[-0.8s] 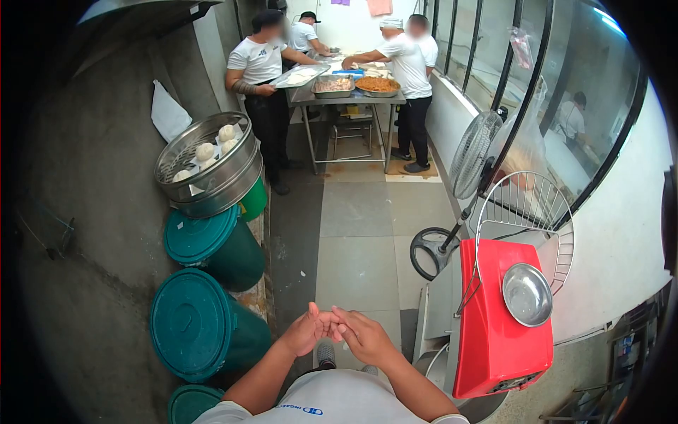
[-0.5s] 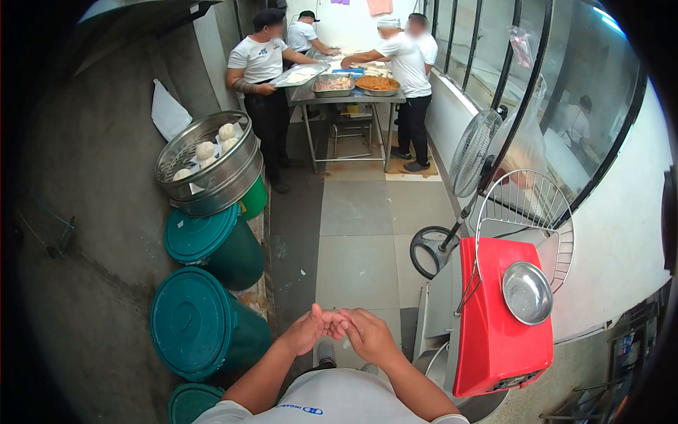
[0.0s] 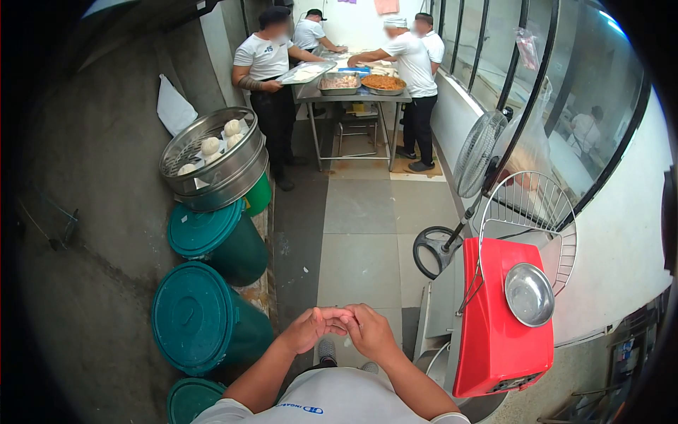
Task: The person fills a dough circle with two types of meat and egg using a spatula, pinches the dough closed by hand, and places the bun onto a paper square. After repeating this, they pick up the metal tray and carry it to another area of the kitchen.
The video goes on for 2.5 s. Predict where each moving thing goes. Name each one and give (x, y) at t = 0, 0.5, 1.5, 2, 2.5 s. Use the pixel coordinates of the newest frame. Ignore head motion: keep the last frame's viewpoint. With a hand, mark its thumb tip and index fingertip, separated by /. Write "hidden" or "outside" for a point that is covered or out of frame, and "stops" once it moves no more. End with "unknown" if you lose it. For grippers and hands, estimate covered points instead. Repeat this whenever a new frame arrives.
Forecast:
left hand: (312, 307)/(351, 313) (317, 310)/(352, 310) (320, 300)/(351, 304) (328, 242)/(355, 238) (218, 166)/(226, 173)
right hand: (344, 315)/(346, 307) (348, 316)/(349, 309) (359, 311)/(362, 314) (392, 331)/(385, 329) (407, 326)/(401, 324)

